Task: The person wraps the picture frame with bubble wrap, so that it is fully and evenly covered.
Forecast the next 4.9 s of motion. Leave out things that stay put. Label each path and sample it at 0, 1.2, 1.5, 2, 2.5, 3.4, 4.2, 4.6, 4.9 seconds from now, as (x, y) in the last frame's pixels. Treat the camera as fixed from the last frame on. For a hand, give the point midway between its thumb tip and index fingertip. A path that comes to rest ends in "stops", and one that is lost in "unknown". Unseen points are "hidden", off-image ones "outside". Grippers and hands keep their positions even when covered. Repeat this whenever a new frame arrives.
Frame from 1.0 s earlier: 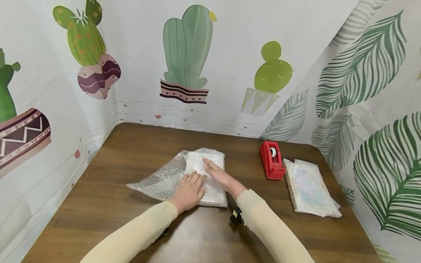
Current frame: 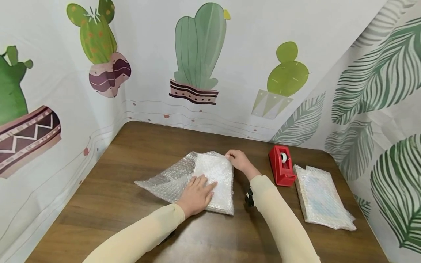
left hand: (215, 188) (216, 189) (215, 189) (212, 187) (196, 191) (180, 209) (178, 180) (200, 182) (209, 188)
right hand: (226, 157) (220, 159) (217, 165) (213, 168) stops

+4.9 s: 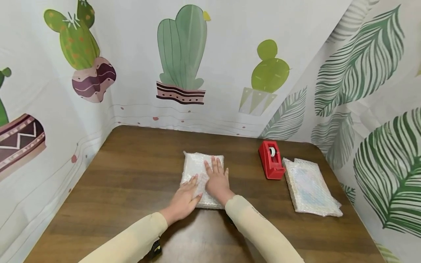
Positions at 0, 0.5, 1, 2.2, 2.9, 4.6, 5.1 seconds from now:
left hand: (200, 187) (205, 191) (212, 190) (214, 195) (212, 207) (211, 211) (210, 210)
right hand: (206, 171) (207, 165) (206, 164) (205, 170) (204, 170) (273, 158) (281, 164)

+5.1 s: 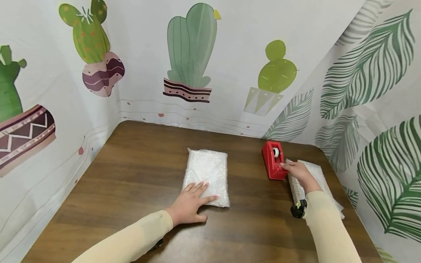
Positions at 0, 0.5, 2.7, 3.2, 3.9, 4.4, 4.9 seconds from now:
strip of clear tape: (279, 161) (278, 162) (290, 153) (292, 179) (282, 194) (282, 193) (282, 190)
right hand: (284, 165) (283, 166) (303, 154) (306, 200) (283, 218) (286, 219) (288, 200)

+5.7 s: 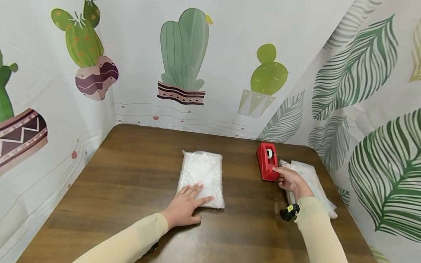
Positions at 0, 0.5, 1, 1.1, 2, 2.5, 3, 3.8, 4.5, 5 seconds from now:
strip of clear tape: (276, 188) (276, 195) (274, 194) (274, 194) (272, 196) (247, 185) (202, 181) (192, 182) (193, 181) (195, 179)
right hand: (275, 170) (276, 174) (273, 177) (272, 177) (270, 179) (243, 170) (200, 170) (188, 179) (190, 178) (192, 178)

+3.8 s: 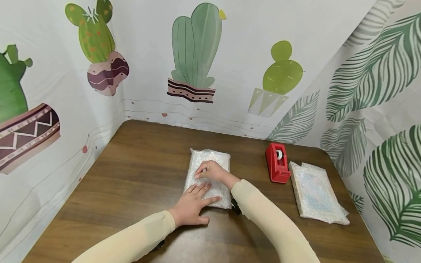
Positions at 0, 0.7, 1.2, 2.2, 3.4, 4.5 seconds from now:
strip of clear tape: (200, 181) (200, 179) (203, 178) (210, 176) (215, 173) (216, 175)
right hand: (195, 178) (198, 177) (199, 176) (223, 175) (227, 171) (231, 174)

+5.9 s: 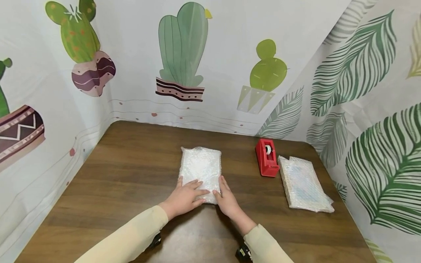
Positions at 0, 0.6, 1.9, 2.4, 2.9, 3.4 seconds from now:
white picture frame in bubble wrap: (200, 175) (201, 175) (200, 175) (208, 168) (229, 153) (257, 145)
left hand: (207, 197) (190, 185) (181, 191) (189, 182) (211, 166) (240, 157)
right hand: (218, 184) (218, 184) (220, 189) (228, 180) (251, 168) (278, 158)

